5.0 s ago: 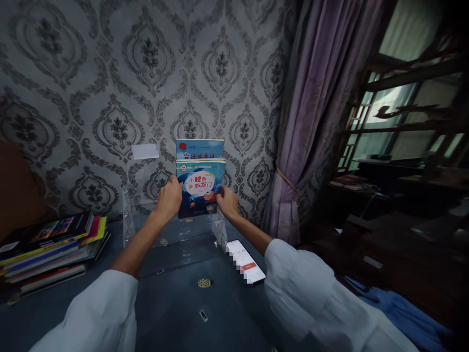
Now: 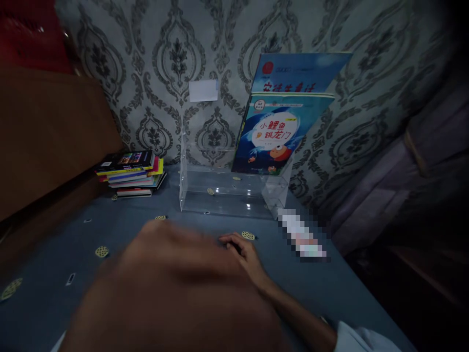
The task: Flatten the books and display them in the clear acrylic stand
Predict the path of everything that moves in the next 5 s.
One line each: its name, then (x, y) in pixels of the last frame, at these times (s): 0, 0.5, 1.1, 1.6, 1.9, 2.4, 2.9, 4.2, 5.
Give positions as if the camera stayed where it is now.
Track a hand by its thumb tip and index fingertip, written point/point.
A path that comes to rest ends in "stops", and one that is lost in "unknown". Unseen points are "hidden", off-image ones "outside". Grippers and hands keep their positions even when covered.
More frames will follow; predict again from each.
dark blue military sports book: (128, 159) (132, 161) (127, 162) (134, 195) (133, 244) (188, 287) (204, 259) stops
right hand: (226, 244)/(218, 243) (226, 242)/(218, 244) (225, 243)/(218, 245) (224, 242)/(217, 242) (222, 242)/(214, 242) (223, 238)/(215, 235) (226, 248)/(217, 244) (217, 235)/(210, 226) (218, 235)/(211, 227)

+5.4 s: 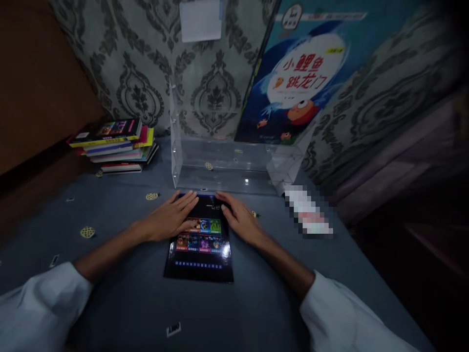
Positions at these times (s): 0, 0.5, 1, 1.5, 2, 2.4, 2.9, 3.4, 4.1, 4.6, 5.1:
left hand: (196, 223)/(202, 199) (217, 242)/(226, 213) (218, 298)/(239, 269) (216, 290)/(237, 273) (217, 290)/(237, 278) (216, 288)/(236, 284) (215, 286)/(228, 274) (196, 210)/(206, 203) (173, 261)/(184, 231) (166, 281)/(182, 266) (166, 279)/(180, 265)
right hand: (223, 206)/(214, 193) (224, 199)/(217, 188) (218, 207)/(213, 196) (225, 229)/(212, 217) (231, 239)/(215, 228) (235, 241)/(220, 236) (235, 245)/(220, 241) (235, 244)/(221, 241) (233, 243)/(220, 240) (193, 249)/(178, 240) (219, 222)/(213, 206)

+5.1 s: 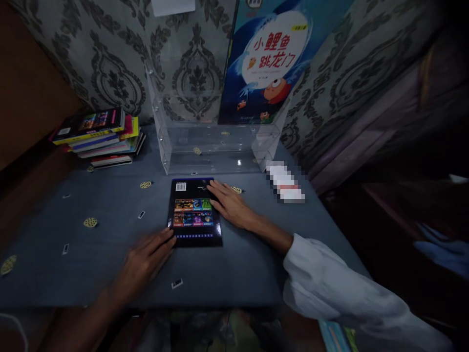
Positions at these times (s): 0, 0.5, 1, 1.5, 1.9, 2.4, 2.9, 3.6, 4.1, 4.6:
dark blue military sports book: (194, 212) (196, 214) (206, 256) (215, 256) (222, 192) (215, 211) (215, 214) (215, 213) (215, 212) (214, 208)
left hand: (167, 249)/(178, 238) (171, 250)/(178, 239) (170, 306)/(188, 287) (165, 283)/(188, 264) (189, 187)/(196, 193) (191, 197)/(189, 195) (192, 192)/(198, 183) (198, 191)/(205, 183) (219, 201)/(236, 198) (220, 250)/(244, 255)
right hand: (210, 200)/(204, 187) (218, 259)/(207, 234) (237, 306)/(221, 292) (260, 285)/(246, 269) (245, 209)/(242, 217) (236, 210)/(240, 219) (201, 202)/(193, 195) (234, 182)/(225, 175) (237, 180)/(227, 173) (229, 188)/(223, 179)

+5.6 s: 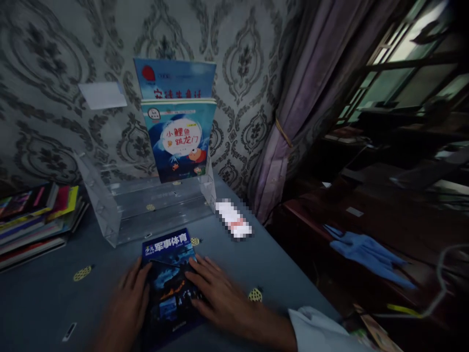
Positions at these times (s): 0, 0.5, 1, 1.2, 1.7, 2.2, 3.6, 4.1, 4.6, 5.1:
dark blue military sports book: (171, 286) (170, 285) (170, 278) (171, 267) (165, 249) (170, 256) (189, 165) (193, 167) (189, 172) (187, 171)
left hand: (146, 283)/(152, 266) (142, 262)/(146, 256) (145, 241)/(154, 240) (144, 236)/(152, 233) (152, 254)/(143, 230) (161, 263)/(136, 241) (164, 178)/(160, 166) (172, 181)/(167, 166) (168, 180)/(165, 176) (165, 175)/(164, 176)
right hand: (193, 305)/(181, 275) (194, 306)/(185, 276) (192, 284)/(186, 251) (191, 264)/(187, 234) (193, 255)/(197, 220) (202, 260)/(202, 234) (210, 174)/(206, 176) (214, 170)/(209, 173) (212, 176)/(206, 167) (210, 177)/(205, 165)

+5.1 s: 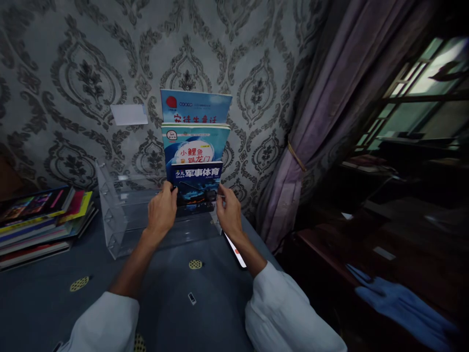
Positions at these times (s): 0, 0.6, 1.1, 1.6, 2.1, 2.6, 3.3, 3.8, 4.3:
black book with pink and yellow edges: (31, 207) (31, 207) (31, 207) (31, 207) (31, 207) outside (6, 218) (13, 297) (69, 342)
left hand: (175, 190)/(173, 190) (172, 190)/(172, 190) (171, 189)/(171, 190) (172, 192)/(172, 194) (167, 198)/(168, 197) (74, 210)/(61, 198) (33, 228)/(38, 220) (31, 308)/(45, 290) outside/(106, 338)
right hand: (219, 196)/(214, 184) (219, 196)/(214, 187) (220, 195)/(214, 189) (223, 194)/(215, 192) (222, 192)/(213, 191) (193, 219)/(185, 216) (176, 289)/(165, 294) stops

